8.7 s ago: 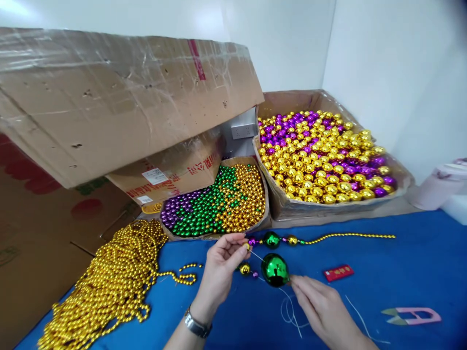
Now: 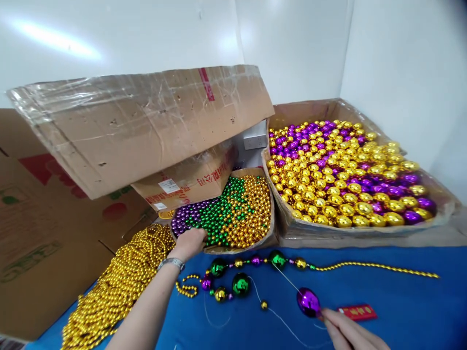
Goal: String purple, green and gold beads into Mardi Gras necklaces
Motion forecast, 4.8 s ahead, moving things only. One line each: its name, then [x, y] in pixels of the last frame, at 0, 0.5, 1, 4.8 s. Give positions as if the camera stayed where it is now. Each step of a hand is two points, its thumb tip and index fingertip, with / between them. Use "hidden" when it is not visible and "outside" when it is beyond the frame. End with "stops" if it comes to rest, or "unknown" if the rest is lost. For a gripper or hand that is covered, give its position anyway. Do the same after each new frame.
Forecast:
large purple bead: hidden hidden [291, 297] [286, 309]
small green bead: hidden hidden [248, 253] [273, 295]
long beading needle: hidden hidden [273, 277] [268, 289]
left hand: [207, 243]/[203, 242] [211, 239]/[208, 239] [246, 252]/[251, 247] [253, 283]/[254, 265]

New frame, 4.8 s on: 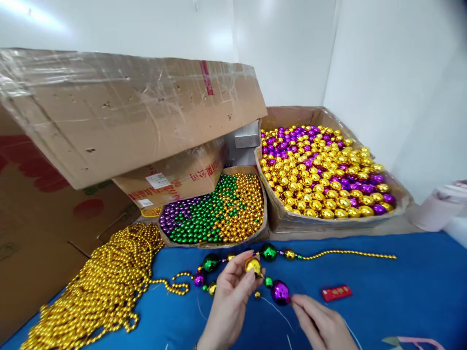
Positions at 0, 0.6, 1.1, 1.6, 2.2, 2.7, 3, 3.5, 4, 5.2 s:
large purple bead: [280, 293] [282, 297] [283, 302] [285, 298] [287, 296] [285, 266] [275, 254] [282, 258] [287, 290] [257, 305]
small green bead: [268, 282] [269, 286] [270, 290] [275, 287] [277, 284] [274, 251] [264, 238] [271, 244] [275, 276] hidden
large gold bead: [252, 267] [249, 273] [249, 273] [263, 274] [269, 270] [266, 237] [255, 227] [261, 235] [226, 263] [249, 330]
long beading needle: [263, 277] [263, 281] [263, 284] [271, 283] [274, 280] [270, 246] [259, 234] [267, 240] [266, 266] [286, 324]
left hand: [252, 269]/[252, 253] [250, 276]/[249, 260] [252, 276]/[250, 261] [266, 279]/[263, 262] [269, 269]/[267, 257] [270, 242]/[268, 226] [262, 233]/[258, 215] [266, 237]/[262, 221] [227, 253]/[228, 252] [255, 296]/[255, 291]

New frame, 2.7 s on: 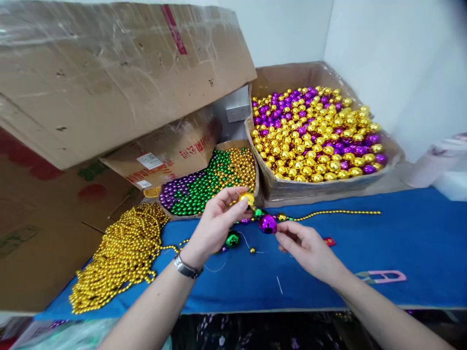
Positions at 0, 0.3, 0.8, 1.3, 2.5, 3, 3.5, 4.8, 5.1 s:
large purple bead: [268, 225] [258, 215] [265, 218] [272, 244] [247, 258] [247, 255] [249, 256] [280, 286] [280, 285]
small green bead: [258, 214] [247, 203] [255, 208] [262, 235] hidden hidden hidden [243, 258] [243, 258]
large gold bead: [247, 200] [233, 191] [240, 198] [216, 227] [240, 275] stops
long beading needle: [255, 210] [243, 200] [251, 205] [254, 227] [272, 269] hidden hidden [263, 273] [263, 272]
left hand: [249, 204]/[249, 191] [239, 196]/[237, 181] [244, 199]/[242, 187] [216, 219]/[217, 218] [245, 251]/[246, 248] [242, 249]/[247, 245] [247, 253]/[247, 246] [241, 254]/[250, 246] [243, 254]/[250, 247]
right hand: [277, 235]/[273, 235] [271, 227]/[264, 226] [280, 230]/[270, 227] [285, 256]/[276, 253] [299, 290]/[286, 286] unknown

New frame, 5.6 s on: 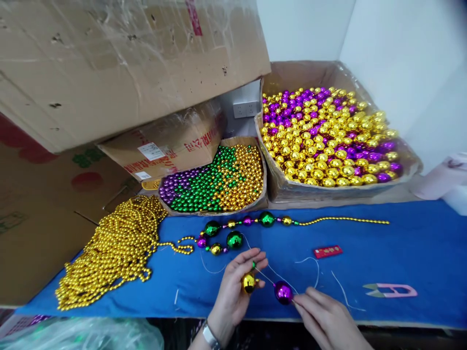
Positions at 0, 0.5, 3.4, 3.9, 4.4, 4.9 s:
large purple bead: [283, 292] [285, 288] hidden hidden [286, 255] [289, 258]
small green bead: [253, 265] [275, 276] hidden hidden [276, 241] [278, 244]
large gold bead: [248, 283] [246, 285] hidden hidden [269, 230] [271, 233]
small green bead: hidden hidden hidden hidden [248, 198] [259, 211]
long beading needle: [266, 278] [265, 266] hidden hidden [262, 217] [262, 222]
left hand: [254, 259]/[258, 251] [242, 254]/[255, 260] [225, 178]/[223, 176] [237, 181]/[235, 177] [245, 196]/[250, 194] [257, 208]/[262, 204]

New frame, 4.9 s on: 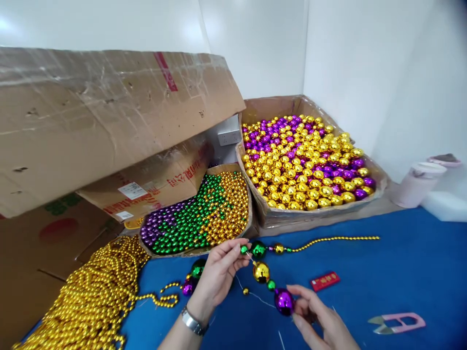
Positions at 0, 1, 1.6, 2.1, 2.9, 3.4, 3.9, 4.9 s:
small green bead: [271, 285] [297, 305] [301, 297] [301, 297] [297, 300] stops
large gold bead: [261, 272] [296, 297] [296, 285] [295, 286] [293, 290] [289, 289] [293, 287] [303, 296]
small green bead: [244, 250] hidden [289, 275] [286, 275] [281, 274] [279, 268] [282, 262] hidden
long beading needle: [251, 260] [286, 261] [276, 229] [271, 228] [259, 232] [260, 238] [270, 253] [279, 264]
left hand: [241, 247]/[247, 241] [285, 250]/[288, 253] [284, 238]/[283, 239] [267, 230]/[267, 231] [256, 231]/[256, 232] [257, 233]/[257, 233] [262, 245]/[259, 240] [211, 228]/[212, 228]
right hand: [295, 313]/[285, 292] [288, 280]/[277, 279] [302, 281]/[293, 266] [291, 277]/[283, 269] [285, 279]/[279, 267] [281, 270]/[278, 262] [286, 258]/[278, 259] [300, 278]/[295, 280]

